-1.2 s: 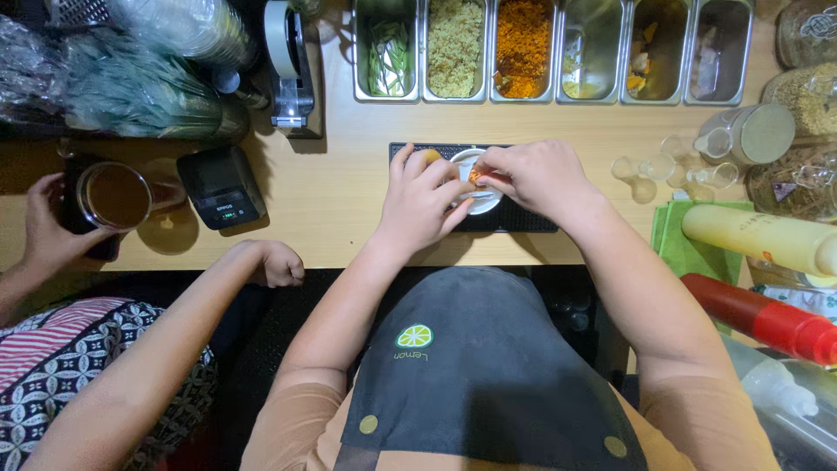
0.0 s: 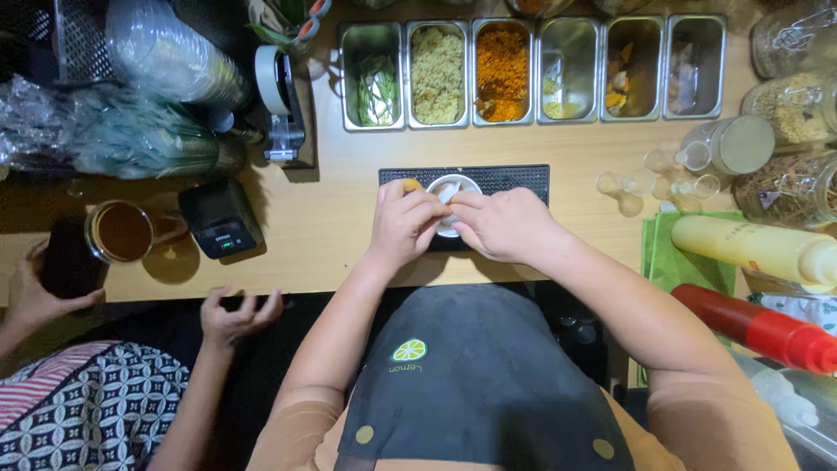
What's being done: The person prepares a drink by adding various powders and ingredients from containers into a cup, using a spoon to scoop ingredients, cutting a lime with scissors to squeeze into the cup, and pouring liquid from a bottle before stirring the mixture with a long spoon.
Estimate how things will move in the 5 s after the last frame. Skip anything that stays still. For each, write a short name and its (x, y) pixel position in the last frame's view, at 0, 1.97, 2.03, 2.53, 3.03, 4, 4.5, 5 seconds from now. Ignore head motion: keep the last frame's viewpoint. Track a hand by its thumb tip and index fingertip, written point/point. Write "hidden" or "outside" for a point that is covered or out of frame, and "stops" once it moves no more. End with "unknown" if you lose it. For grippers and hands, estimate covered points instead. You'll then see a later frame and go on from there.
orange wood shavings: hidden outside outside (462, 188) (455, 181) (464, 188) stops
left hand: (444, 218)/(445, 209) (411, 189)/(414, 180) (411, 187)/(412, 177) (440, 210)/(443, 196) (448, 210)/(446, 203) (408, 193)/(412, 179) (404, 191)/(410, 180) (394, 190)/(401, 182)
right hand: (459, 227)/(454, 210) outside outside (475, 185)/(475, 178) (467, 203)/(459, 197) outside outside unknown

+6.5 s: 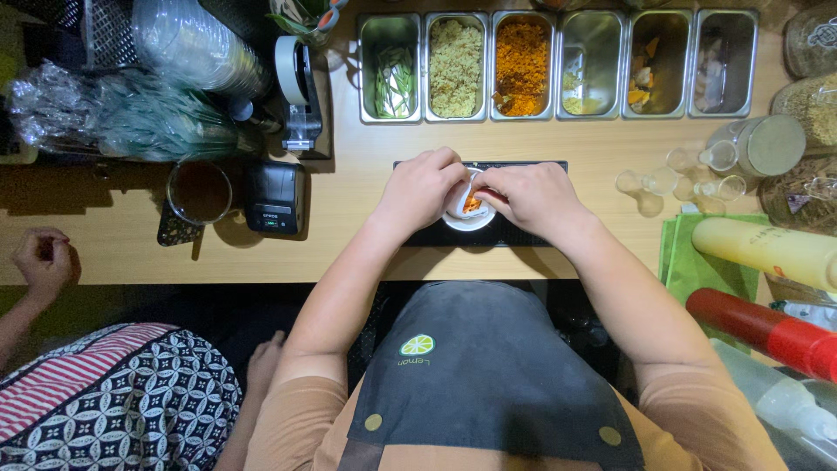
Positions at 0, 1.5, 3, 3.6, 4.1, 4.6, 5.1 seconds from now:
white drawstring tea bag: (464, 203) (467, 180) (467, 180) (467, 180) (467, 180) (467, 180) (457, 182)
orange wood shavings: (472, 201) (474, 172) (474, 172) (474, 172) (474, 172) (474, 172) hidden
long orange wood shaving: hidden hidden hidden (459, 177) (478, 218) (507, 172) (456, 161)
left hand: (463, 188)/(461, 180) (436, 181)/(442, 171) (426, 178)/(434, 171) (458, 179)/(469, 168) (481, 233)/(483, 220) (452, 192)/(453, 168) (444, 169)/(444, 162)
right hand: (477, 200)/(481, 190) outside unknown

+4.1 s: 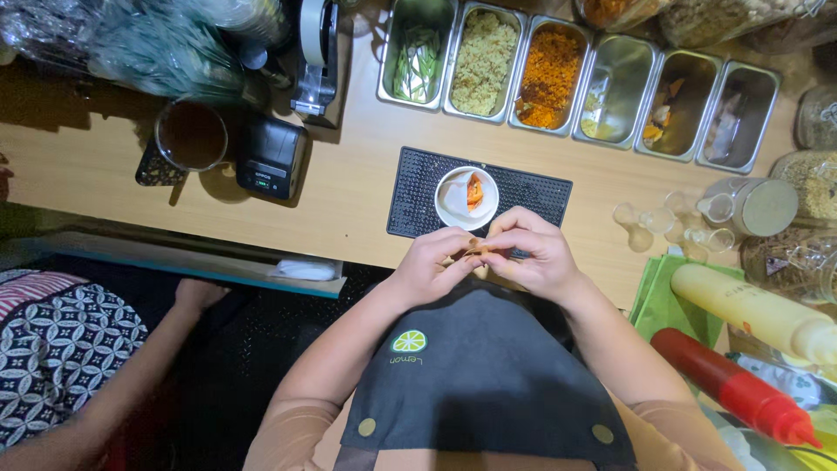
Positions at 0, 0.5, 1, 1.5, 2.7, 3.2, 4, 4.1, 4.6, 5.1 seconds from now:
long orange wood shaving: (479, 247) (516, 208) (465, 183) (462, 187) (479, 181) hidden hidden hidden hidden hidden
left hand: (478, 261)/(482, 249) (457, 216)/(462, 192) (451, 188)/(452, 182) (446, 184)/(450, 179) (469, 220)/(472, 199) (477, 205)/(485, 194) (478, 208)/(470, 200) (477, 208)/(471, 199) (442, 187)/(457, 183) (481, 219)/(483, 211)
right hand: (487, 259)/(484, 242) (520, 216)/(509, 205) (476, 197)/(471, 193) (485, 205)/(473, 210) (501, 208)/(492, 208) (501, 231)/(492, 235) (483, 215)/(491, 182) (481, 209)/(489, 178) (515, 196)/(512, 187) (513, 214)/(496, 208)

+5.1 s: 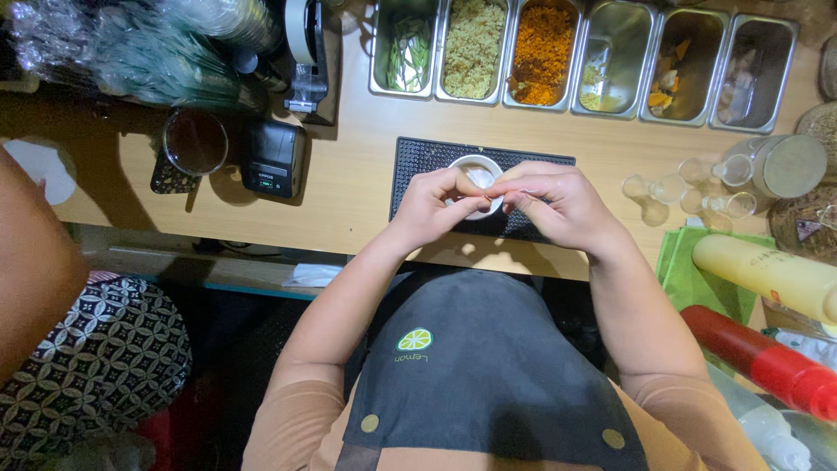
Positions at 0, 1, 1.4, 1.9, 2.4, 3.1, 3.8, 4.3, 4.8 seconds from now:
white drawstring tea bag: (479, 179) (485, 182) (482, 181) (484, 189) (478, 187) (476, 191) (488, 195) (483, 190) (470, 200)
left hand: (482, 204)/(483, 195) (474, 198)/(474, 191) (448, 171)/(448, 168) (467, 191)/(464, 186) (480, 215)/(485, 194) (470, 204)/(471, 198) (478, 200)/(465, 199) (471, 210)/(471, 201) (427, 228)/(438, 222)
right hand: (511, 195)/(494, 191) (505, 219)/(496, 212) (527, 187)/(523, 194) (503, 187)/(503, 177) (495, 207)/(487, 201) (491, 208)/(486, 204) (511, 210)/(508, 203) (510, 234)/(501, 225) (647, 413)/(633, 405)

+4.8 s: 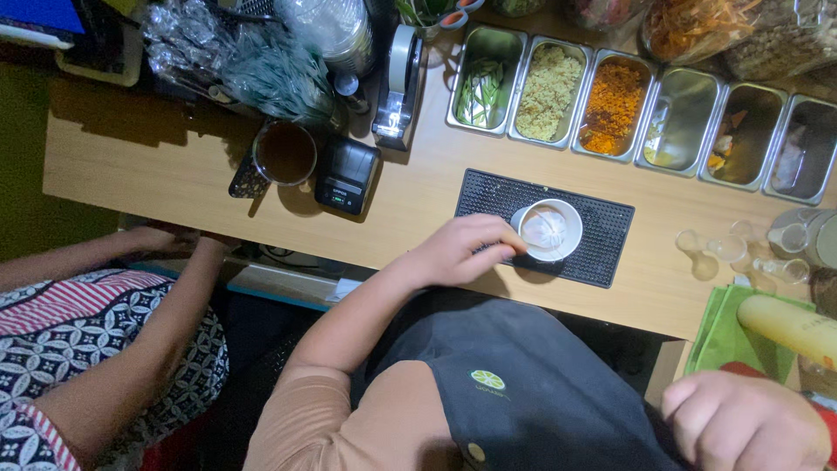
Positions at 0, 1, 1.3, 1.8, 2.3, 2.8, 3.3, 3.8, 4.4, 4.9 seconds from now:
white drawstring tea bag: (544, 232) (557, 226) (539, 229) (522, 215) (573, 180) stops
scissors with grey and orange handles: (452, 14) (542, 36) (569, 204) (596, 274) (576, 238) (621, 267) (656, 265) (662, 249) stops
clear plastic jigger: (708, 245) (708, 245) (708, 245) (708, 245) (708, 245) (708, 245) (692, 288) (676, 331) (811, 248) outside
clear plastic jigger: (779, 270) (779, 270) (779, 270) (779, 270) (779, 270) (779, 270) (779, 270) (779, 270) (827, 266) (752, 343)
piece of white string: hidden hidden hidden hidden (479, 191) (477, 163) (475, 140) stops
left hand: (509, 256)/(519, 251) (469, 247)/(476, 245) (518, 243)/(544, 234) (540, 223)/(542, 221) (485, 193)/(498, 190) (439, 198)/(454, 170) (616, 323)/(670, 280) (616, 327)/(638, 308) (737, 244)/(763, 226) (687, 331)/(732, 332)
right hand: (768, 470)/(735, 460) (555, 53)/(566, 46) (628, 233)/(601, 239) (608, 310)/(612, 265) (581, 269)/(593, 240) (632, 291)/(651, 268) (676, 285)/(686, 283) (712, 397)/(736, 389) (741, 273)/(782, 252) (692, 355)/(715, 335)

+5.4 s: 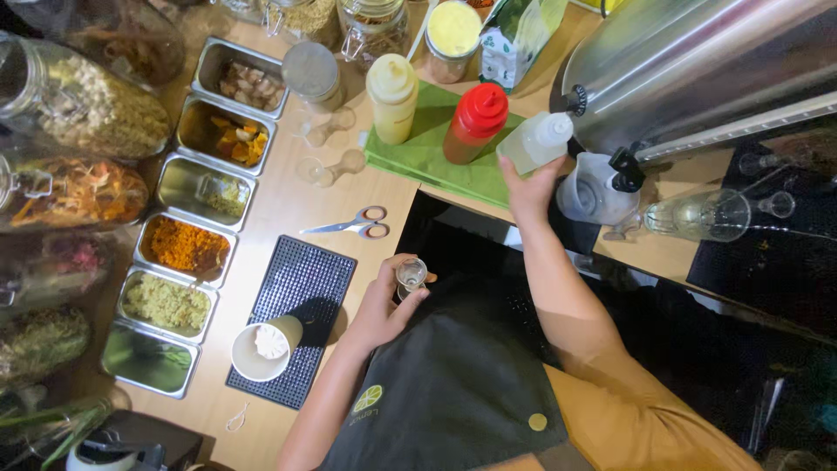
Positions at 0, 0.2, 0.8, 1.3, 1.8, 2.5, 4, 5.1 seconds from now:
clear squeeze bottle: (535, 141) (540, 144) (187, 331) outside (12, 470) (16, 463) (460, 196) (523, 142)
clear plastic jigger: (411, 276) (391, 302) (274, 386) (251, 400) (254, 398) (257, 401) (263, 409) (230, 376)
left hand: (423, 292)/(412, 259) (406, 320)/(389, 296) (285, 411)/(257, 408) (263, 426)/(231, 424) (265, 425)/(238, 421) (266, 425)/(239, 421) (263, 416)/(248, 411) (235, 388)/(222, 383)
right hand: (502, 156)/(551, 130) (512, 162)/(545, 134) (210, 312)/(173, 333) (53, 457)/outside (65, 430)/(58, 457) (69, 425)/(71, 438) (458, 209)/(472, 167) (553, 217)/(579, 175)

